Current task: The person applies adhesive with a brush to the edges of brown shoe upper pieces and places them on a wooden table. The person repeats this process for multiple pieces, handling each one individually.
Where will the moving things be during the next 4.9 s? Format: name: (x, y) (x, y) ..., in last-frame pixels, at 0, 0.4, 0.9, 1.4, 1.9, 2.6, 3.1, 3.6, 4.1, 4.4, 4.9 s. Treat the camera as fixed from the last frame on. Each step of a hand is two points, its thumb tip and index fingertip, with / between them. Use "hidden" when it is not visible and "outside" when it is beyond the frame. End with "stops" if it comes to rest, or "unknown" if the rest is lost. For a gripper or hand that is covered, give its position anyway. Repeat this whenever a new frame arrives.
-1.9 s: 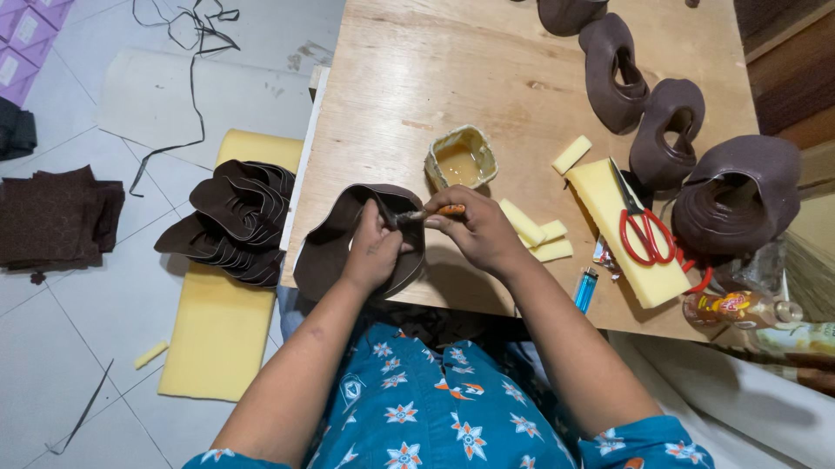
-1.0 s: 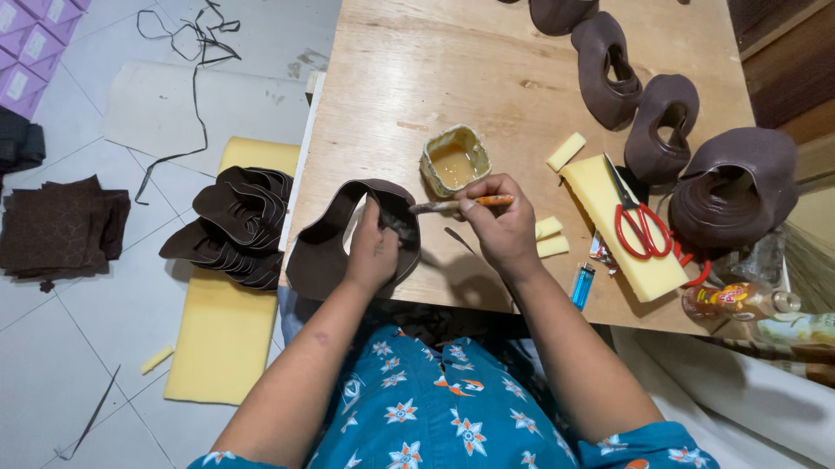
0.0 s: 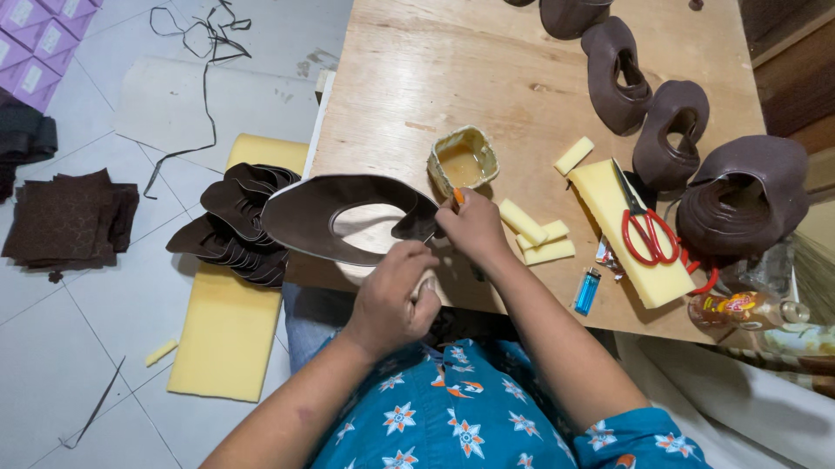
orange-handled glue brush: (459, 199) (447, 221) (451, 204) (435, 215) (470, 183) (422, 221) (417, 216) (482, 160) (467, 204) (401, 235) (407, 233)
brown leather shoe upper: (350, 219) (360, 183) (392, 193) (391, 208) (396, 195) (381, 198) (379, 199) (389, 178) (383, 171) (394, 171) (413, 171)
left hand: (422, 287)/(427, 268) (406, 238)/(372, 219) (376, 258)/(374, 225) (374, 269)/(369, 236) (377, 270)/(365, 233) (377, 268)/(367, 238) (378, 270)/(366, 239) (373, 241)/(362, 214) (366, 219)/(364, 214) (367, 221)/(367, 217) (379, 217)/(372, 207)
right hand: (444, 209)/(449, 208) (426, 230)/(432, 232) (457, 200)/(449, 203) (426, 226)/(431, 217) (461, 195)/(467, 184) (423, 236)/(424, 221) (416, 230)/(418, 215) (464, 166)/(478, 155) (468, 207)/(470, 197) (393, 246)/(399, 230) (406, 244)/(403, 229)

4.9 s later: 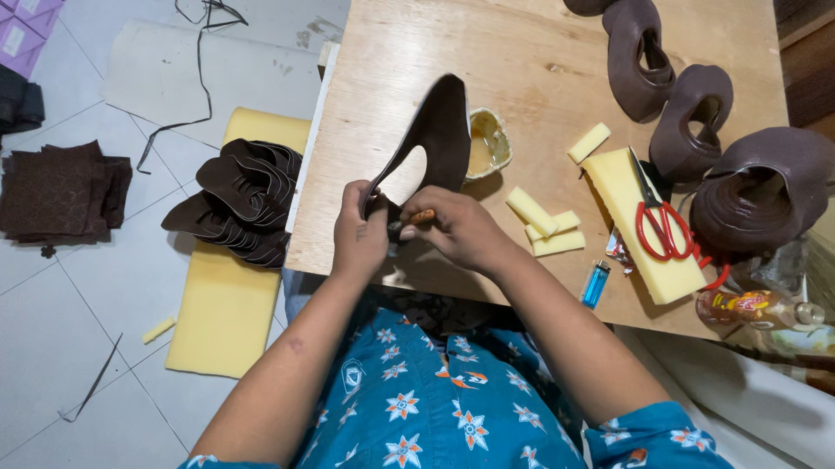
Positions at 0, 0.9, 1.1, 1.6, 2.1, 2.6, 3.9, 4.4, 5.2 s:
orange-handled glue brush: (412, 220) (400, 232) (407, 222) (410, 222) (426, 218) (406, 251) (407, 224) (389, 230) (395, 231)
brown leather shoe upper: (420, 154) (397, 164) (400, 172) (401, 181) (380, 164) (390, 174) (343, 149) (346, 157) (342, 162)
left hand: (383, 201)/(376, 191) (363, 210)/(342, 186) (366, 219)/(345, 189) (367, 233)/(351, 197) (355, 212)/(325, 194) (365, 222)/(337, 200) (355, 205)/(353, 201) (316, 201)/(341, 207) (322, 202)/(348, 213)
right hand: (412, 231)/(409, 216) (393, 246)/(392, 231) (405, 231)/(408, 223) (401, 233)/(406, 228) (432, 218)/(436, 212) (397, 259)/(401, 245) (399, 232)/(406, 220) (386, 243)/(386, 227) (406, 237)/(400, 226)

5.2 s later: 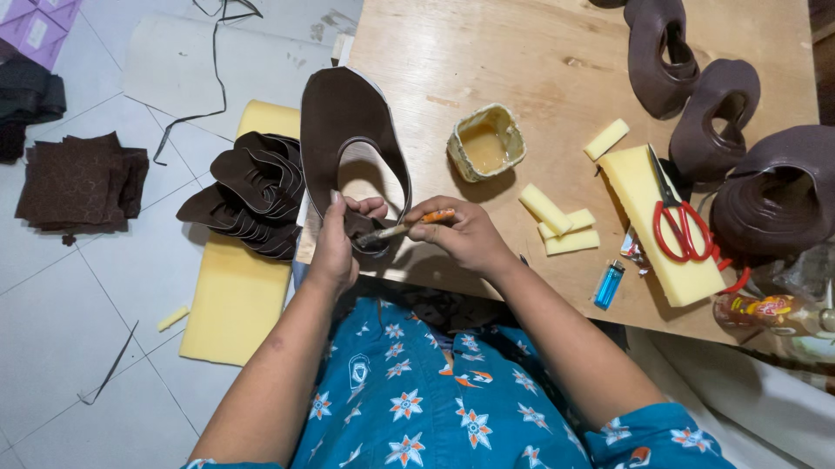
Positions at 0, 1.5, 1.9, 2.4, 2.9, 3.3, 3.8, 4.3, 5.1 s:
orange-handled glue brush: (406, 227) (420, 233) (414, 233) (430, 233) (442, 234) (429, 237) (452, 204) (458, 210) (430, 229)
brown leather shoe upper: (354, 156) (383, 160) (387, 162) (389, 164) (395, 160) (404, 157) (391, 173) (417, 160) (427, 165)
left hand: (333, 196)/(359, 207) (363, 213)/(388, 212) (364, 214)/(379, 208) (371, 217)/(378, 209) (377, 213)/(376, 207) (384, 200)/(369, 206) (383, 217)/(371, 215) (400, 233)/(375, 206) (397, 232)/(378, 204)
right hand: (417, 233)/(411, 222) (425, 225)/(424, 224) (417, 234)/(415, 231) (417, 241)/(421, 237) (444, 224)/(448, 220) (424, 239)/(428, 231) (460, 211)/(460, 201) (465, 212)/(467, 203) (424, 236)/(427, 227)

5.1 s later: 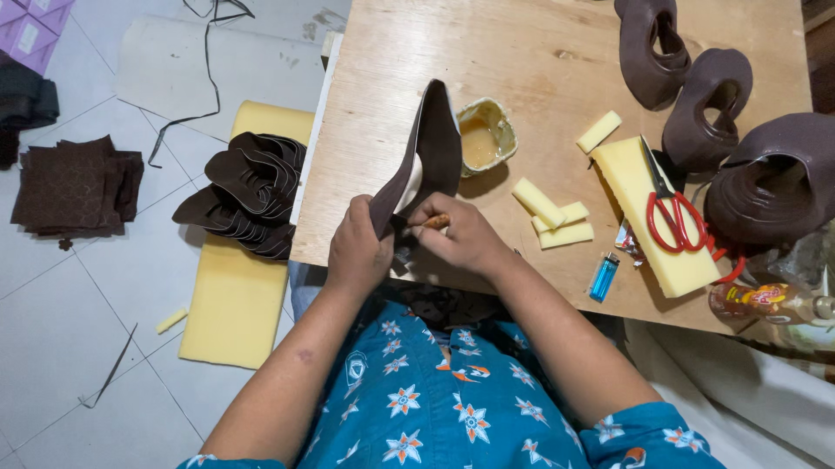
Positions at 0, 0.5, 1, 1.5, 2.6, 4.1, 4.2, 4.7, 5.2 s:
orange-handled glue brush: (424, 225) (431, 221) (462, 224) (469, 225) outside (657, 70) (645, 84) (713, 83) (561, 237)
brown leather shoe upper: (420, 162) (413, 161) (405, 157) (387, 161) (609, 93) outside stops
brown leather shoe upper: (650, 47) (650, 47) (650, 47) (650, 47) (650, 47) (657, 26) (655, 27) (705, 31) (436, 207)
left hand: (391, 229)/(372, 201) (387, 228)/(367, 202) (382, 217)/(362, 199) (375, 203)/(378, 198) (398, 169)/(387, 162) (401, 179)/(392, 178) (402, 176)/(393, 177) (405, 162)/(395, 162) (400, 173)/(412, 167)
right hand: (418, 232)/(421, 223) (430, 225)/(437, 215) (453, 225)/(463, 219) (463, 233)/(449, 216) (756, 99)/(759, 73) (651, 98)/(659, 81) (649, 97)/(652, 80) (679, 82)/(699, 70) (542, 227)/(547, 200)

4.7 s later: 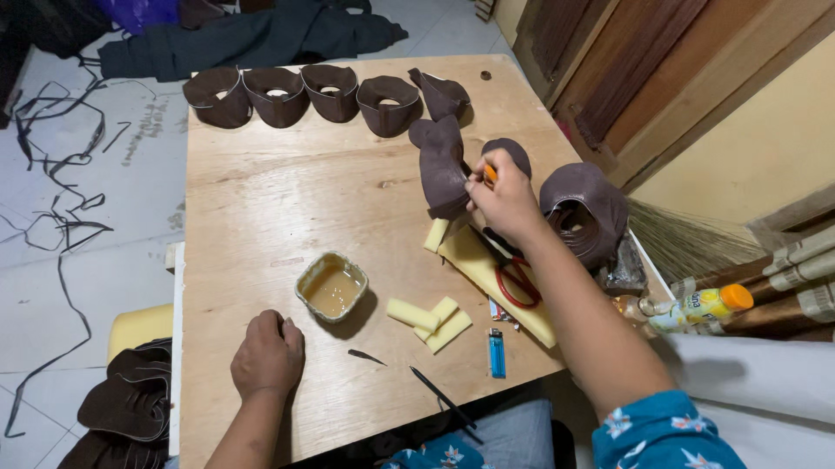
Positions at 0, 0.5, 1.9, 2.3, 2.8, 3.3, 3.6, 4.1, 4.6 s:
orange-handled glue brush: (489, 176) (427, 350) (377, 333) (382, 321) (379, 282) (348, 265) (372, 272) (311, 340) (312, 334)
brown leather shoe upper: (444, 167) (305, 362) (295, 408) (302, 408) (315, 392) (307, 386) stops
left hand: (289, 320)/(280, 322) (282, 338)/(297, 322) (348, 356)/(346, 358) (353, 353)/(348, 352) (328, 367)/(319, 358) (303, 355)/(282, 344) (306, 358)/(280, 343) (308, 359)/(293, 347) (307, 363)/(297, 348)
right hand: (467, 183)/(475, 171) (406, 350)/(401, 323) (354, 345)/(358, 323) (363, 336)/(364, 315) (372, 264)/(375, 264) (341, 271)/(350, 256) (370, 281)/(375, 268) (308, 353)/(308, 337) (317, 347)/(313, 333)

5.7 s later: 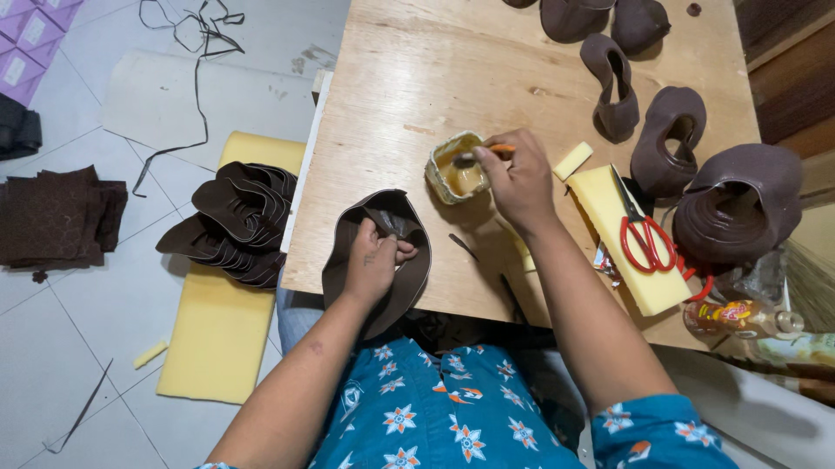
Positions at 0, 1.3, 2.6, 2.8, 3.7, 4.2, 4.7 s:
orange-handled glue brush: (484, 155) (417, 215) (479, 160) (494, 138) (434, 188) (435, 207) (433, 226)
right hand: (478, 153)/(486, 148) (425, 228)/(422, 213) (467, 164)/(475, 157) (487, 149)/(496, 140) (421, 192)/(436, 193) (422, 213)/(432, 213) (432, 227)/(441, 216)

